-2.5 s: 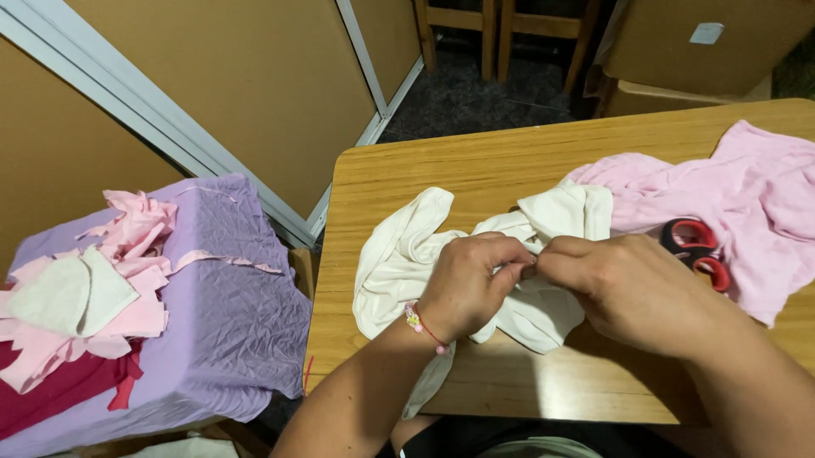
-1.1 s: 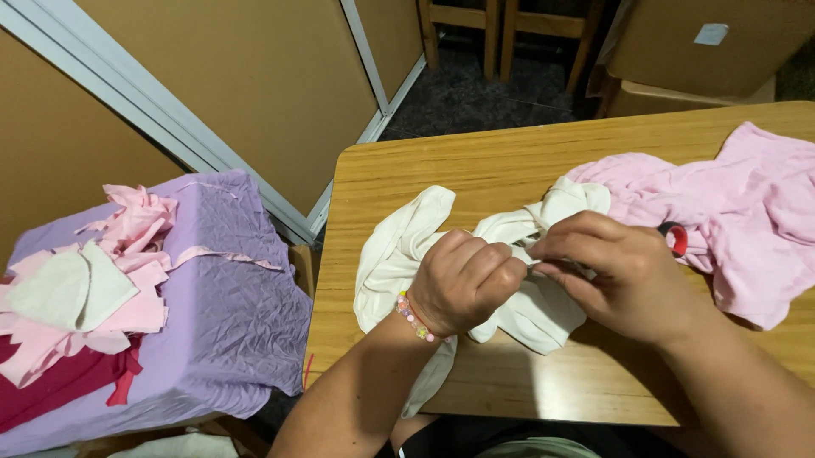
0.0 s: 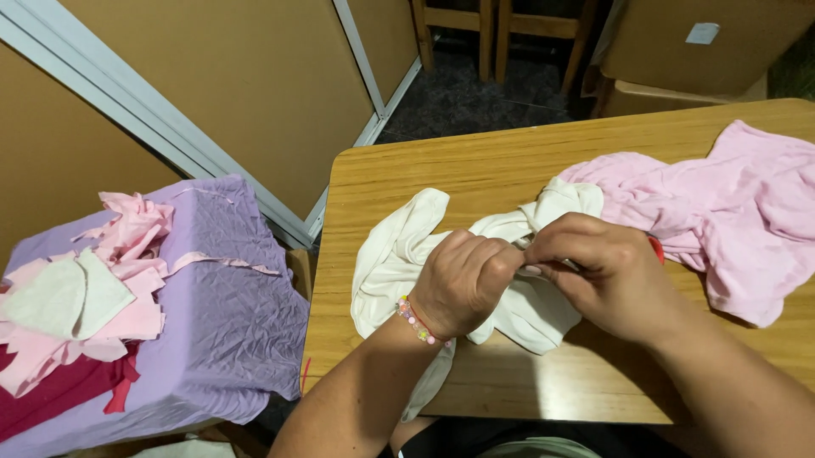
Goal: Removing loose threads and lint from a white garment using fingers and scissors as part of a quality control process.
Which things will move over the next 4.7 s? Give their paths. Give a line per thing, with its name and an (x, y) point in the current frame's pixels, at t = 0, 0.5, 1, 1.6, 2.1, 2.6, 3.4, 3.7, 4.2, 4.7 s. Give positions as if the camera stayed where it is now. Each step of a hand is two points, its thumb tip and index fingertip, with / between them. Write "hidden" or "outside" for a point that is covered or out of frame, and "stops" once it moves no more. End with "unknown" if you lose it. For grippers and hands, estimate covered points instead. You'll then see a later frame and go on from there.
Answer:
red and black scissors: (655, 249) hidden hidden hidden (666, 255) (675, 252) hidden hidden hidden hidden
left hand: (508, 253)/(515, 258) (498, 253)/(526, 248) (512, 255)/(517, 243) (517, 256)/(520, 254) (515, 250)/(519, 258) (529, 263)/(531, 260) (506, 260)/(510, 247) (537, 272)/(518, 250) (511, 252)/(512, 254) (494, 261)/(495, 283)
right hand: (543, 266)/(531, 259) (562, 258)/(561, 265) (558, 262)/(553, 253) (547, 261)/(549, 251) (538, 269)/(539, 263) (552, 256)/(553, 259) (561, 252)/(559, 242) (563, 245)/(564, 243) (550, 254)/(559, 246) (554, 254)/(560, 256)

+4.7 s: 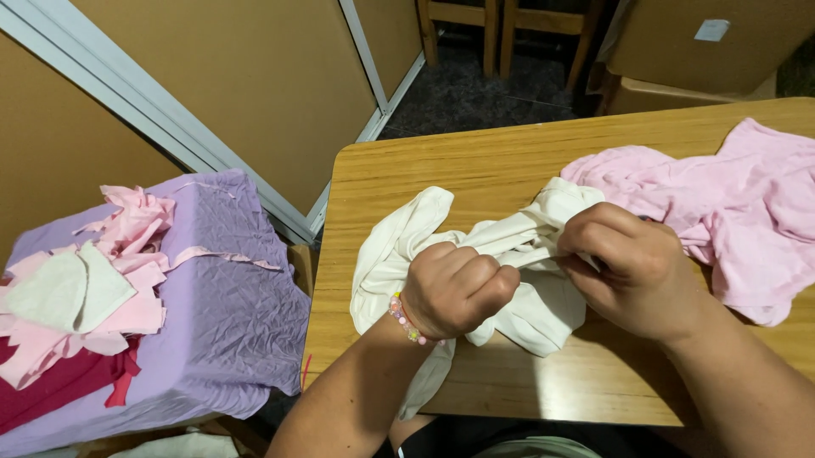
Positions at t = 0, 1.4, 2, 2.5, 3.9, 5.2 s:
white garment: (490, 261) (486, 257) (489, 253) (486, 253) (483, 272) (469, 284)
red and black scissors: hidden (648, 236) (655, 236) hidden (690, 236) (678, 243)
left hand: (498, 258)/(499, 280) (516, 265)/(511, 282) (511, 261)/(513, 276) (511, 259)/(511, 275) (525, 254)/(533, 285) (538, 239)/(552, 243)
right hand: (559, 251)/(565, 254) (541, 278)/(534, 269) (544, 270)/(546, 268) (552, 274)/(542, 241) (568, 224)/(587, 234) (568, 240)/(585, 234)

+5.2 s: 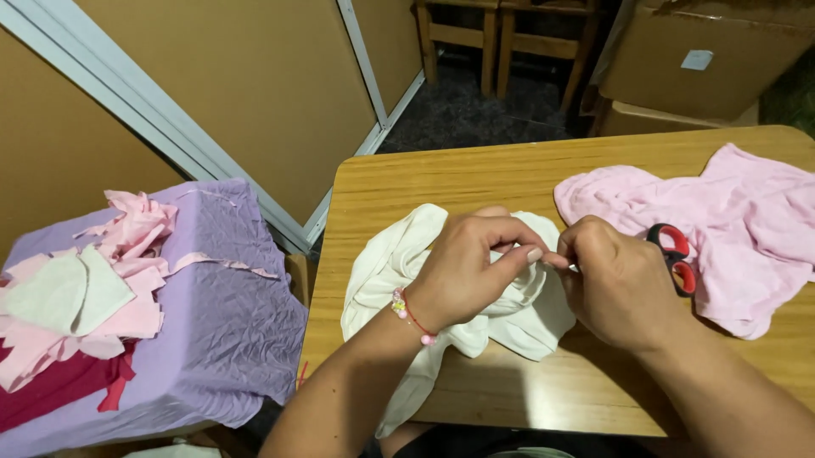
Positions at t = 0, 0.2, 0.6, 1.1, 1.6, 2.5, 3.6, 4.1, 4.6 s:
red and black scissors: (662, 257) (664, 262) hidden hidden hidden (668, 288) (678, 200) (668, 205) (668, 205)
left hand: (531, 250)/(545, 254) (525, 254)/(530, 256) (518, 257)/(530, 256) (526, 274)/(532, 267) (471, 239)/(484, 242) (532, 272)/(522, 268) (516, 254)/(515, 259) (518, 261)/(519, 270) (525, 266)/(527, 265)
right hand: (560, 253)/(576, 247) (556, 256)/(572, 248) (551, 265)/(569, 263) (543, 282)/(553, 273) (580, 256)/(585, 257) (545, 272)/(563, 264) (565, 238)/(584, 224) (550, 268)/(525, 276) (564, 265)/(563, 264)

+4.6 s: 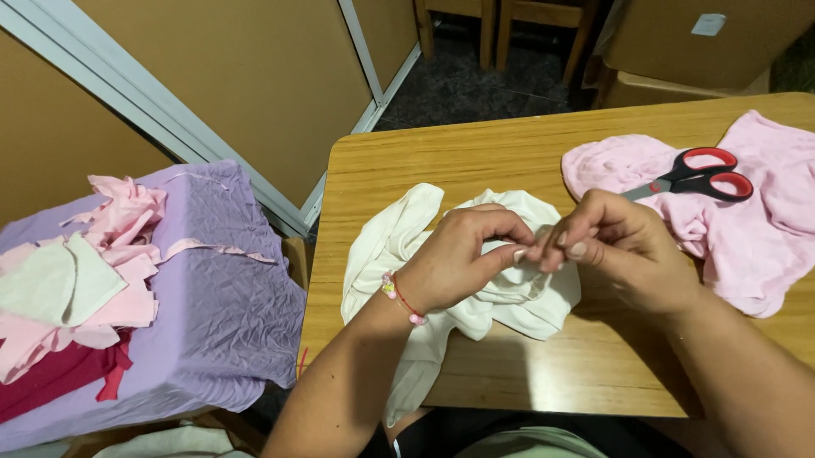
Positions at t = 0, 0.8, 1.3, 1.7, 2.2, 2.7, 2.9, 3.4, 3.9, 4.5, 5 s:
left hand: (530, 250)/(532, 248) (512, 247)/(518, 246) (534, 265)/(542, 242) (529, 246)/(526, 250) (500, 235)/(508, 233) (482, 230)/(497, 230) (502, 234)/(491, 232) (451, 216)/(464, 212) (544, 249)/(555, 248) (525, 232)/(513, 233) (480, 218)/(492, 220)
right hand: (572, 248)/(571, 247) (555, 245)/(560, 246) (564, 242)/(572, 243) (559, 244)/(564, 245) (560, 235)/(558, 238) (573, 228)/(576, 234) (568, 232)/(571, 237) (583, 218)/(584, 226) (587, 234)/(593, 234) (578, 223)/(570, 229) (544, 241)/(556, 241)

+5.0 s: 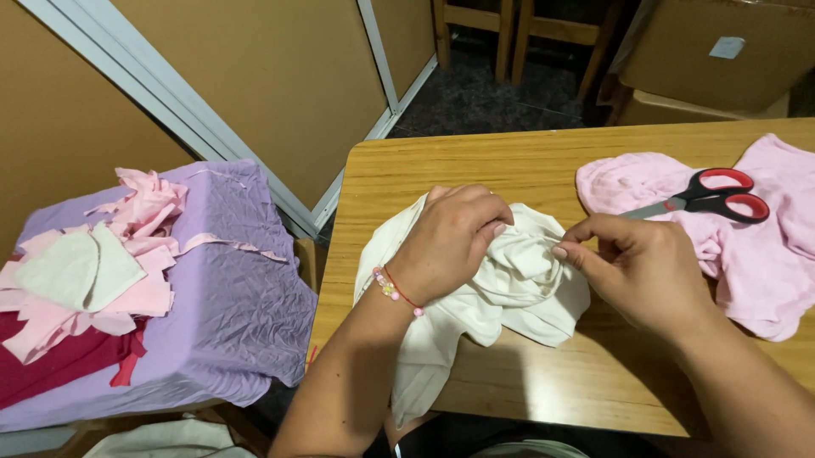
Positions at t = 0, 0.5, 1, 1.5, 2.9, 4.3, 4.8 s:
white garment: (469, 282) (461, 283) (470, 281) (464, 269) (464, 275) (460, 272) (450, 282)
left hand: (495, 226)/(507, 228) (533, 251)/(541, 250) (491, 219)/(483, 231) (414, 198)/(424, 178) (447, 193)/(438, 205) (407, 191)/(409, 204) (554, 241)/(564, 222)
right hand: (558, 251)/(569, 252) (547, 260)/(551, 251) (567, 245)/(570, 244) (605, 221)/(607, 219) (613, 218)/(618, 222) (597, 227)/(602, 223) (578, 240)/(578, 227)

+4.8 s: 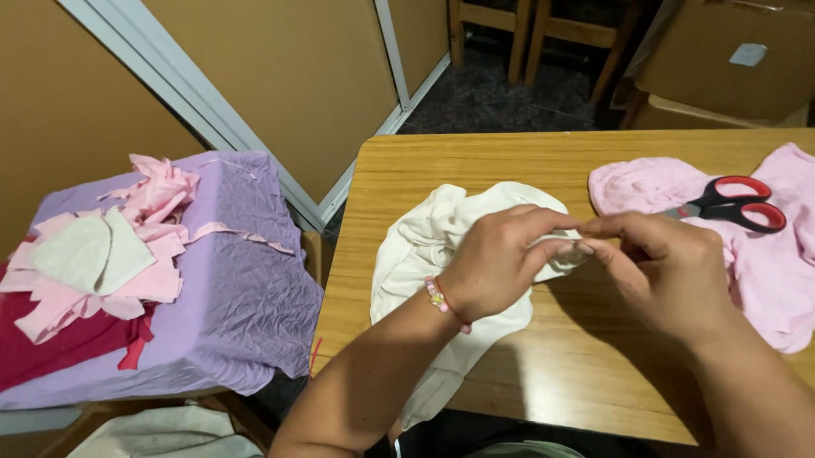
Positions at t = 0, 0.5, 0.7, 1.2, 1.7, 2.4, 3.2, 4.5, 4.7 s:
white garment: (458, 280) (459, 279) (461, 280) (459, 279) (469, 280) (458, 281) (477, 272) (469, 268) (468, 269)
left hand: (566, 243)/(577, 224) (539, 230)/(536, 233) (525, 222)/(517, 228) (542, 239)/(542, 237) (510, 225)/(525, 219) (548, 245)/(542, 245) (473, 216)/(481, 208) (430, 173)/(419, 191) (426, 171)/(419, 191)
right hand: (590, 243)/(590, 230) (591, 244)/(596, 245) (599, 236)/(607, 238) (605, 244)/(566, 218) (578, 244)/(612, 263) (575, 247)/(623, 279) (605, 226)/(639, 264) (606, 231)/(642, 261) (597, 236)/(630, 263)

